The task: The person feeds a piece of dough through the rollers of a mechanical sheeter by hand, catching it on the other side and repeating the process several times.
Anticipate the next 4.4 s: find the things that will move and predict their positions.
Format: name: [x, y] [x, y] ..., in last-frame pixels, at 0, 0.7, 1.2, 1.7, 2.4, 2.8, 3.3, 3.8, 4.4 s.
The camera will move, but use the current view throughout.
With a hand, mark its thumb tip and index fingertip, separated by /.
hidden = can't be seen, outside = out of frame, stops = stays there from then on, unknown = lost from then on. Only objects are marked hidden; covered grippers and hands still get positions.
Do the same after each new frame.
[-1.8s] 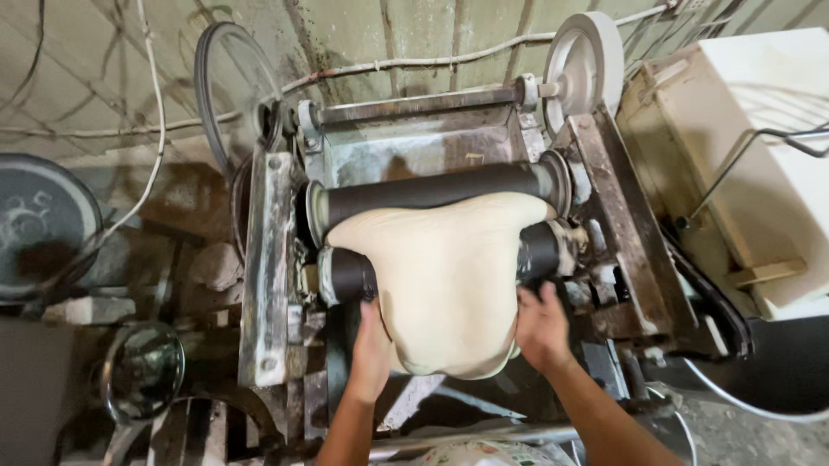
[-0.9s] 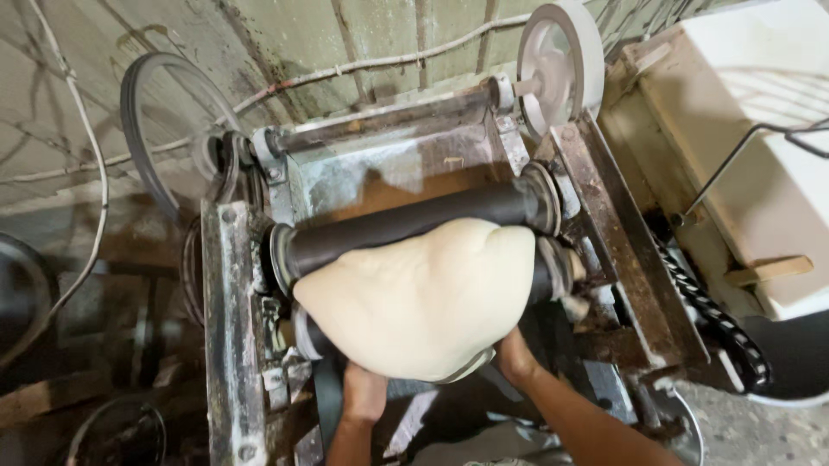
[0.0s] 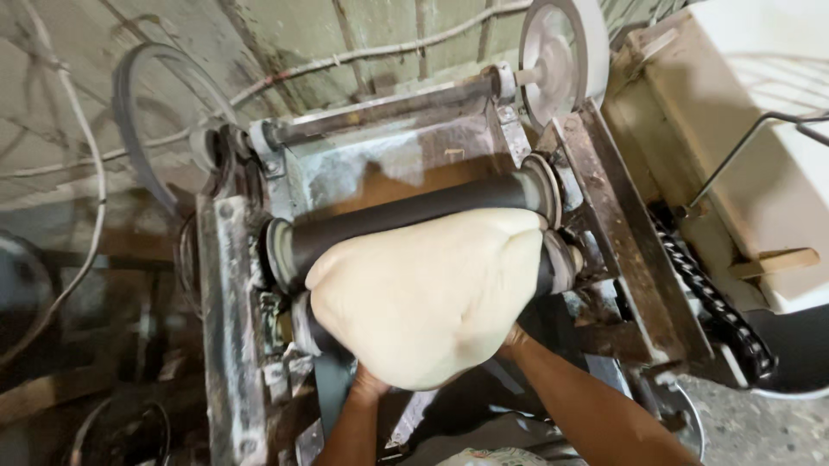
large pale dough piece: [425, 295] [415, 291] [427, 288] [416, 312] [426, 298] [422, 303] [417, 298] [426, 286] [414, 313]
left hand: [374, 318]/[400, 307] [349, 376]/[373, 378] [365, 307]/[388, 301] [325, 366]/[367, 338] [370, 299]/[392, 297] [363, 340]/[387, 319] [330, 388]/[341, 365] [363, 307]/[382, 303] [325, 354]/[365, 332]
right hand: [473, 298]/[457, 297] [529, 334]/[511, 334] [480, 285]/[464, 288] [535, 316]/[494, 314] [482, 296]/[477, 293] [494, 307]/[471, 301] [546, 335]/[519, 334] [473, 284]/[463, 287] [493, 319]/[460, 312]

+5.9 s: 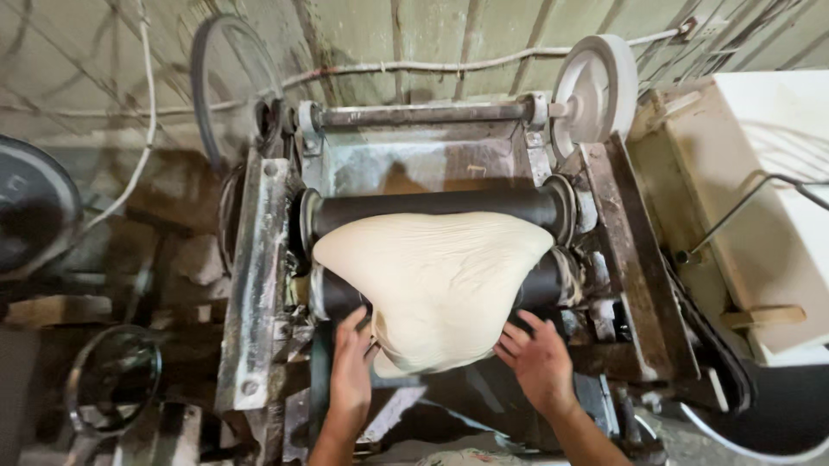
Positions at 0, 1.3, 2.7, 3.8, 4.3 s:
left hand: [349, 330]/[366, 310] [358, 320]/[368, 327] [381, 288]/[393, 286] [398, 271]/[409, 269] [376, 297]/[399, 284]
right hand: [549, 323]/[516, 315] [472, 314]/[464, 319] [477, 289]/[467, 287] [472, 268]/[461, 268] [526, 305]/[513, 297]

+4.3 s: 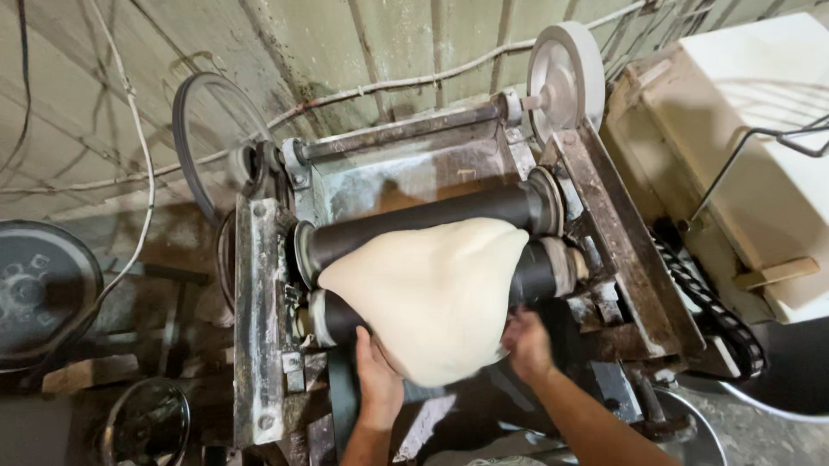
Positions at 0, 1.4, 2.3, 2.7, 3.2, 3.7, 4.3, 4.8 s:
large pale dough piece: [431, 295] [425, 309] [431, 302] [429, 310] [439, 312] [435, 305] [440, 308] [434, 301]
left hand: [364, 330]/[388, 312] [344, 356]/[377, 334] [389, 323]/[404, 314] [352, 353]/[386, 334] [395, 360]/[407, 371] [398, 333]/[412, 324] [351, 389]/[353, 358] [398, 318]/[402, 316]
right hand: [524, 312]/[510, 306] [526, 325]/[501, 318] [479, 311]/[467, 311] [516, 317]/[484, 318] [504, 328]/[487, 340] [481, 313]/[466, 315] [554, 342]/[523, 341] [487, 304]/[474, 308]

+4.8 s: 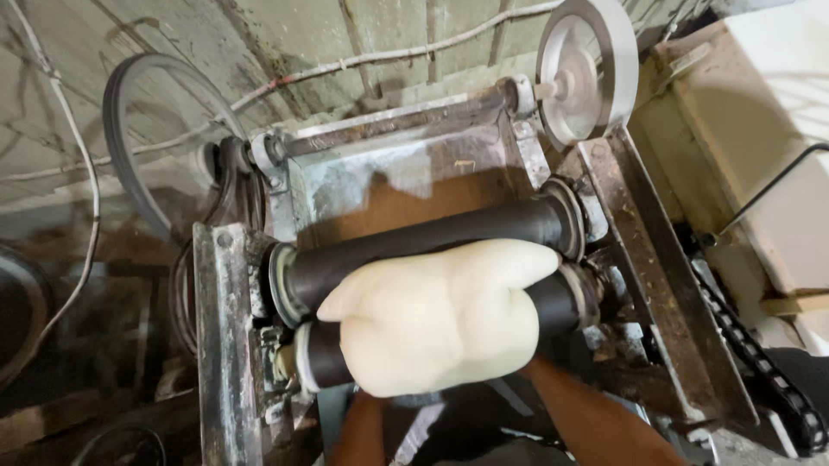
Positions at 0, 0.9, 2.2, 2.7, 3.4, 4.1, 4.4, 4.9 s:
left hand: [398, 339]/[402, 333] [332, 430]/[356, 395] [329, 420]/[358, 389] [387, 344]/[401, 342] [335, 411]/[376, 382] [381, 346]/[402, 342] [373, 371]/[399, 354] [331, 421]/[351, 395]
right hand: [497, 321]/[481, 322] [577, 369]/[543, 361] [571, 378]/[553, 366] [488, 320]/[471, 322] [565, 347]/[547, 343] [487, 326]/[471, 328] [510, 334]/[485, 326] [581, 379]/[550, 365]

